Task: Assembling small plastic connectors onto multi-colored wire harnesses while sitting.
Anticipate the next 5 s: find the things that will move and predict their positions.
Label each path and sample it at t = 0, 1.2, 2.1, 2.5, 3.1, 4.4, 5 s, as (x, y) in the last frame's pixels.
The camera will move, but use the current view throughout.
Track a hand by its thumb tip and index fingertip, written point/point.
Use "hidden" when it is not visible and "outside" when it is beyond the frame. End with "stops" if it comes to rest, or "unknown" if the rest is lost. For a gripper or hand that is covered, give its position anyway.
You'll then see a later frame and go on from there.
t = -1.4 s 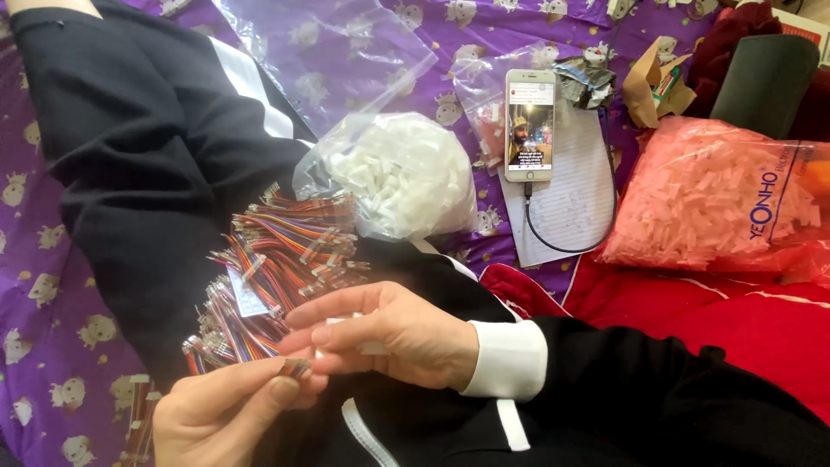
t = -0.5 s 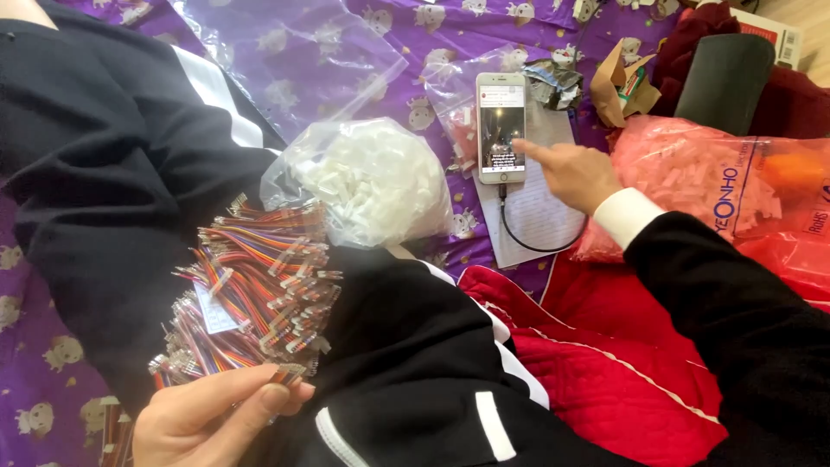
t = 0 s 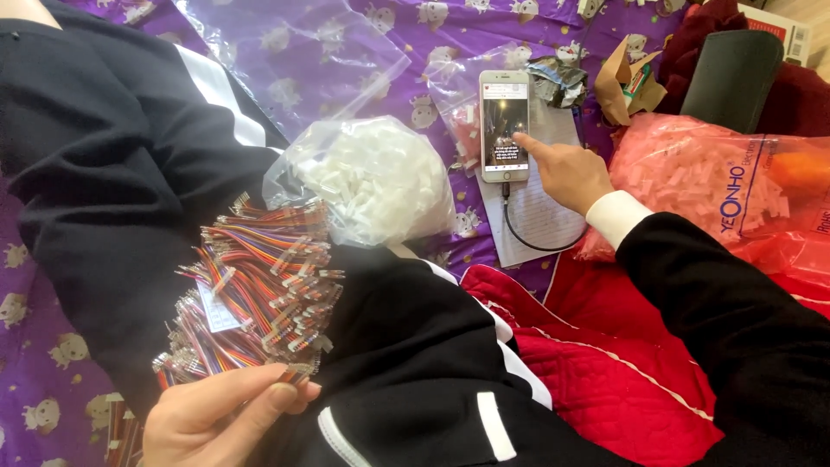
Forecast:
multi-colored wire harness: (293, 377) (314, 383) (318, 386) (327, 374) (318, 354) (331, 358) (332, 360)
small white plastic connector: hidden (322, 354) (321, 375) (331, 367) hidden (328, 351) (330, 349)
left hand: (287, 406)/(292, 381) (308, 407)/(318, 383) (314, 408)/(326, 389) (316, 388)/(335, 384) (313, 370)/(323, 353) (319, 373)/(338, 372) (320, 376)/(337, 377)
right hand: (539, 158)/(520, 132) (323, 355)/(315, 352) (336, 381)/(317, 377) (354, 357)/(327, 351) (330, 337)/(315, 344) (343, 352)/(324, 349) (345, 354)/(326, 349)

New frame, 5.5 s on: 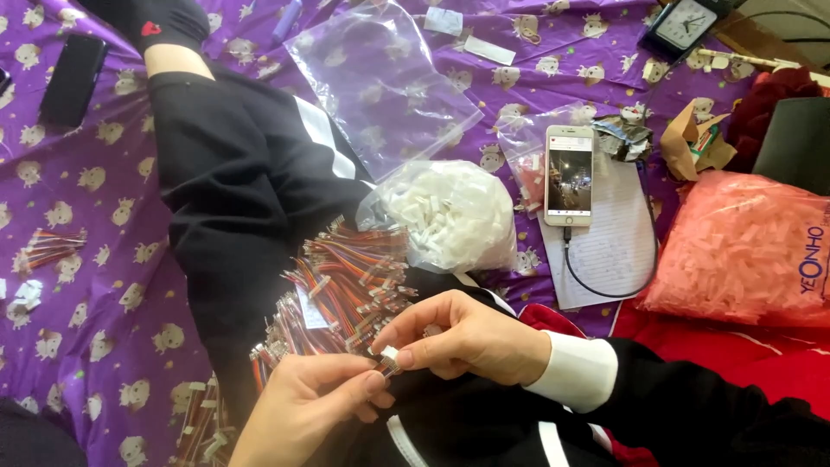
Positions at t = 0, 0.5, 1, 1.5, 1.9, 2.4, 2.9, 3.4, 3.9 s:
multi-colored wire harness: (383, 368) (385, 368) (377, 355) (362, 354) (358, 352) (359, 355) (346, 351) stops
small white plastic connector: (389, 353) (389, 351) (390, 344) (380, 341) (378, 340) (379, 340) (368, 341) stops
left hand: (374, 382)/(390, 383) (374, 379)/(390, 385) (374, 372)/(386, 380) (354, 368)/(369, 370) (353, 367)/(368, 370) (356, 370)/(368, 376) (343, 365)/(354, 378) (325, 355)/(343, 366) (335, 355)/(349, 361)
right hand: (406, 358)/(381, 348) (406, 353)/(383, 345) (408, 344)/(385, 338) (398, 341)/(375, 332) (394, 338)/(373, 329) (395, 338)/(374, 326) (377, 346)/(362, 331) (378, 341)/(361, 328) (382, 336)/(365, 323)

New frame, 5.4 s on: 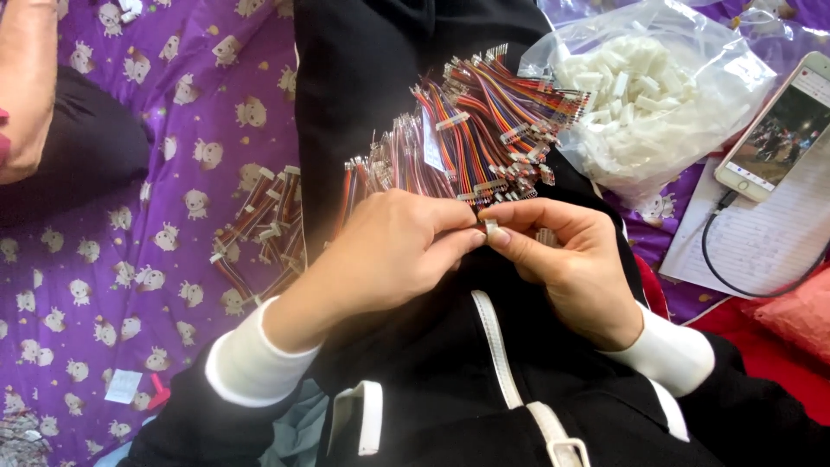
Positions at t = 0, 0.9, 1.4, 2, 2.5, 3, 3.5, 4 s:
multi-colored wire harness: hidden hidden (384, 14) (470, 178) (455, 225) (467, 257) (448, 218) (478, 254)
small white plastic connector: hidden hidden hidden hidden hidden hidden (512, 196) (489, 227)
handful of white plastic connectors: (546, 237) hidden hidden hidden hidden hidden (555, 232) (544, 258)
left hand: (469, 240)/(460, 246) (298, 182)/(292, 157) (369, 42)/(362, 18) (489, 212)/(507, 185) (466, 195)/(500, 188) (501, 229)/(523, 225) (447, 210)/(468, 213) (476, 266)/(491, 266)
right hand: (500, 239)/(486, 220) (538, 203)/(514, 196) (541, 205)/(501, 197) (496, 229)/(479, 231) (539, 225)/(516, 228) (511, 187)/(493, 197) (532, 202)/(493, 153) (503, 229)/(481, 199)

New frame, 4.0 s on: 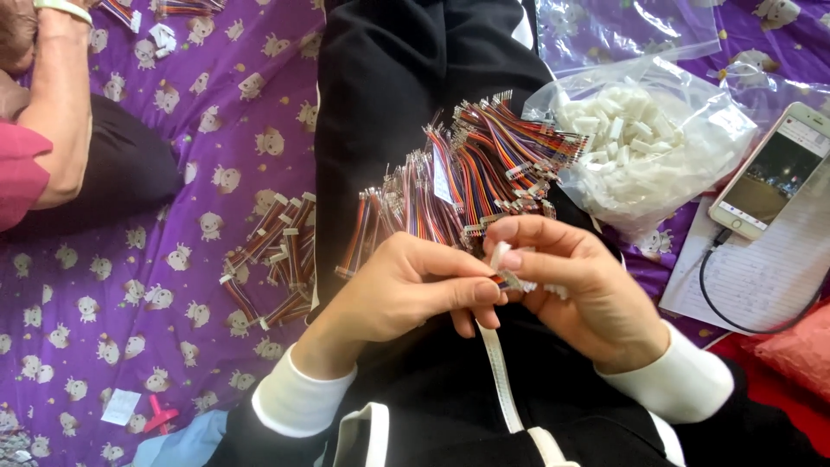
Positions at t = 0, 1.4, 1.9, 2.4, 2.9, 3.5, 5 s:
multi-colored wire harness: (490, 280) (483, 276) (480, 273) (477, 275) (476, 259) (475, 254) (481, 230)
small white plastic connector: (499, 256) (505, 264) (502, 265) (498, 265) (492, 254) (489, 252) (502, 231)
handful of white plastic connectors: (551, 287) (553, 257) (552, 257) (550, 258) (548, 263) (538, 260) (551, 247)
left hand: (488, 291)/(502, 292) (474, 285)/(480, 296) (473, 279)/(476, 292) (471, 281)/(475, 294) (473, 271)/(470, 295) (467, 263)/(464, 287) (477, 245)/(465, 240)
right hand: (512, 257)/(492, 228) (525, 271)/(502, 250) (523, 275)/(498, 249) (519, 275)/(497, 251) (502, 263)/(491, 242) (497, 260)/(484, 241) (511, 241)/(502, 218)

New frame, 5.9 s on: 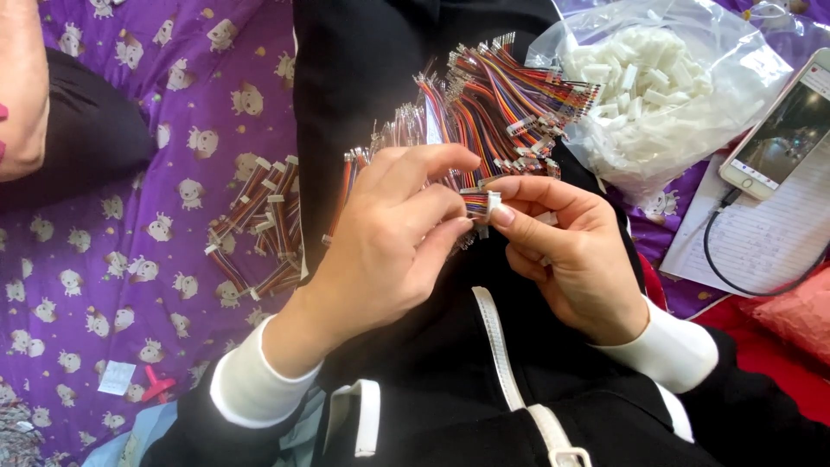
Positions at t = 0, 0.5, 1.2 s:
multi-colored wire harness: (471, 204) (251, 204) hidden
small white plastic connector: (493, 205) (281, 178) hidden
left hand: (464, 222)/(463, 220) (267, 197)/(252, 194) (370, 200)/(374, 185)
right hand: (504, 214)/(492, 190) (578, 160)/(556, 154) (462, 219)/(423, 225)

